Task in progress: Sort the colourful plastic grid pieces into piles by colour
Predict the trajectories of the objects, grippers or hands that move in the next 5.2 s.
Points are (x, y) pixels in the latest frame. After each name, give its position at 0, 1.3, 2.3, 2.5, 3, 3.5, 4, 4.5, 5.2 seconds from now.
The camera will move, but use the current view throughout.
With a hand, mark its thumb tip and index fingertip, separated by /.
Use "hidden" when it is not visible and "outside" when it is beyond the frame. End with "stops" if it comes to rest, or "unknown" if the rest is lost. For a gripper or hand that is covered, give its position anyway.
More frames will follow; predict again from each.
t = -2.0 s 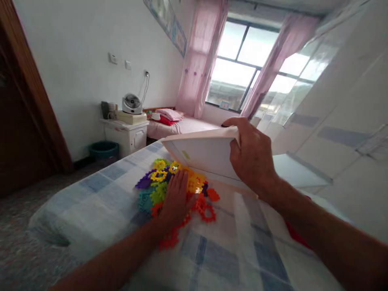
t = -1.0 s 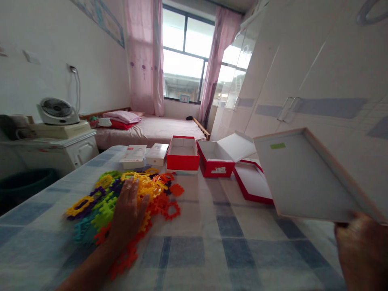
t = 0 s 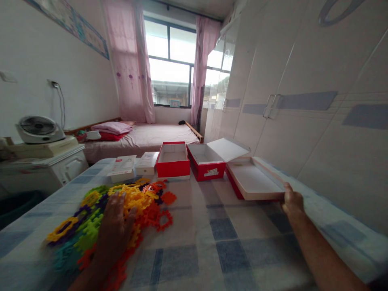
white shallow cardboard tray: (257, 179) (272, 171) (267, 171) stops
red box lid: (239, 186) (246, 170) (251, 177) stops
pile of colourful grid pieces: (114, 220) (114, 220) (130, 218) (133, 217) (138, 213) (153, 213) (150, 218) (156, 217) (159, 218)
left hand: (134, 208)/(127, 193) (135, 208)/(131, 194) (98, 208)/(97, 200) (123, 200)/(120, 191) (176, 200)/(176, 187) (137, 180)/(137, 176) (121, 185)/(119, 183) (150, 189)/(147, 177) (153, 177)/(149, 175)
right hand: (287, 179)/(284, 181) (254, 175)/(252, 170) (183, 205)/(181, 198) (182, 205)/(180, 199) (186, 196)/(185, 187) (194, 191)/(190, 187) (191, 193)/(189, 188) (190, 195)/(187, 190) (193, 192)/(190, 188)

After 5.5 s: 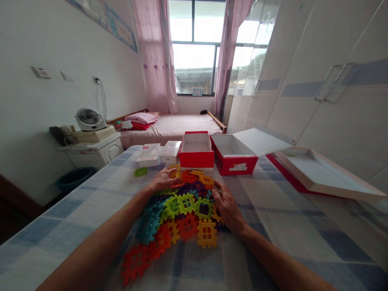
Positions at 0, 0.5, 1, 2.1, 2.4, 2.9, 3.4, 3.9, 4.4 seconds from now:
pile of colourful grid pieces: (181, 210) (183, 213) (184, 212) (186, 214) (189, 214) (186, 220) (191, 219) (205, 217) (208, 218)
left hand: (182, 177)/(179, 170) (202, 182)/(203, 177) (189, 174)/(186, 173) (153, 176)/(153, 174) (174, 177)/(174, 184) (175, 205)/(180, 187) (149, 273)/(154, 214) (202, 232)/(204, 194) (238, 243)/(244, 204)
right hand: (215, 190)/(213, 182) (219, 188)/(218, 180) (221, 187)/(220, 179) (224, 185)/(223, 179) (224, 186)/(223, 179) (197, 182)/(196, 181) (235, 193)/(234, 185) (235, 193)/(235, 186) (246, 185)/(241, 181)

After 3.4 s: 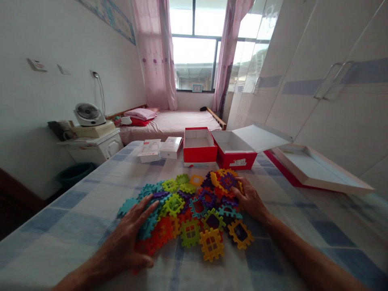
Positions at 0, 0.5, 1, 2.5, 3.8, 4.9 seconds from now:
pile of colourful grid pieces: (191, 210) (204, 208) (207, 209) (210, 201) (212, 201) (213, 194)
yellow window grid piece: (211, 243) (211, 243) (211, 243) (211, 243) (228, 228) hidden
teal solid grid piece: (128, 207) (128, 207) (128, 207) (128, 207) (128, 207) (152, 205)
left hand: (152, 257)/(157, 205) (202, 221)/(204, 187) (235, 230)/(241, 195) (189, 178)/(188, 174) (183, 234)/(193, 207) (154, 208)/(162, 201)
right hand: (233, 186)/(232, 179) (233, 186)/(233, 180) (243, 179)/(239, 175) (238, 180)/(234, 174) (232, 234)/(229, 207) (211, 245)/(202, 236)

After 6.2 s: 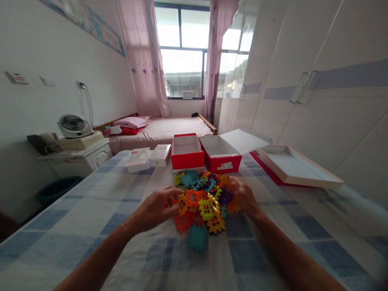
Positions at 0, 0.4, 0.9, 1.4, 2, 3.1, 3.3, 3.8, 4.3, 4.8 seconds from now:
yellow grid piece: hidden hidden (224, 182) (231, 185) (297, 204) stops
yellow grid piece: hidden hidden hidden hidden hidden (219, 178) (219, 177) (232, 173) (303, 194) (311, 210)
left hand: (180, 204)/(186, 195) (166, 180)/(167, 179) (169, 183)/(171, 182) stops
right hand: (232, 178)/(226, 179) (230, 180)/(225, 184) (224, 186)/(225, 175) (235, 183)/(233, 181) (298, 194)/(298, 190) (224, 182)/(221, 178) (220, 184)/(217, 176) (233, 177)/(230, 174) (302, 193)/(298, 192) (242, 201)/(240, 189)

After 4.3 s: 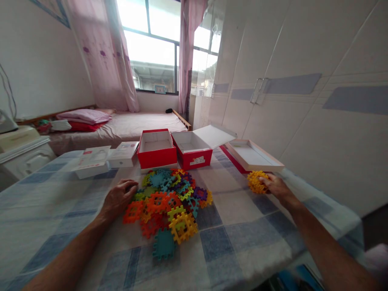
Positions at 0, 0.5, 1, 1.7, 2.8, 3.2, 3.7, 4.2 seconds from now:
yellow grid piece: (259, 178) (264, 190) stops
yellow grid piece: (207, 199) (207, 199) (215, 183) (185, 216) (264, 190) hidden hidden hidden
yellow window grid piece: (183, 227) (183, 227) (183, 227) (177, 229) (250, 212) (270, 208) stops
right hand: (258, 177)/(256, 177) (212, 192)/(211, 181) (211, 186)/(215, 178) (181, 230)/(176, 213) (254, 179)/(264, 172) (208, 188)/(207, 188) (203, 198)/(206, 189) (200, 197)/(202, 188)

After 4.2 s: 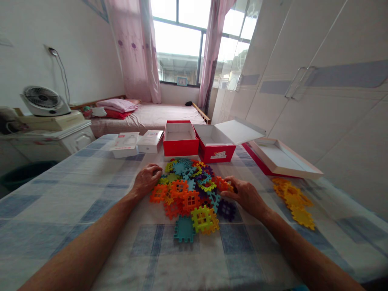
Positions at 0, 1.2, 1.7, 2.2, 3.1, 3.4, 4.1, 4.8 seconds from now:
yellow window grid piece: (303, 217) (303, 217) (303, 217) (302, 216) (311, 208) stops
yellow grid piece: (199, 167) (203, 157) (290, 183) (295, 199) (297, 197) stops
orange grid piece: (224, 186) (221, 194) (221, 194) (221, 194) (221, 194) (221, 194) hidden hidden
left hand: (161, 171)/(164, 172) (161, 170)/(164, 172) (161, 171)/(163, 172) (161, 171)/(163, 172) (162, 168)/(165, 169) (174, 176)/(176, 167) (168, 169)/(171, 172) (166, 165)/(170, 166)
right hand: (221, 192)/(223, 183) (209, 159)/(206, 160) (297, 182)/(292, 180) (302, 220)/(305, 196) (192, 174)/(191, 163) (206, 172)/(201, 173) (214, 184)/(210, 174) (205, 190)/(202, 178)

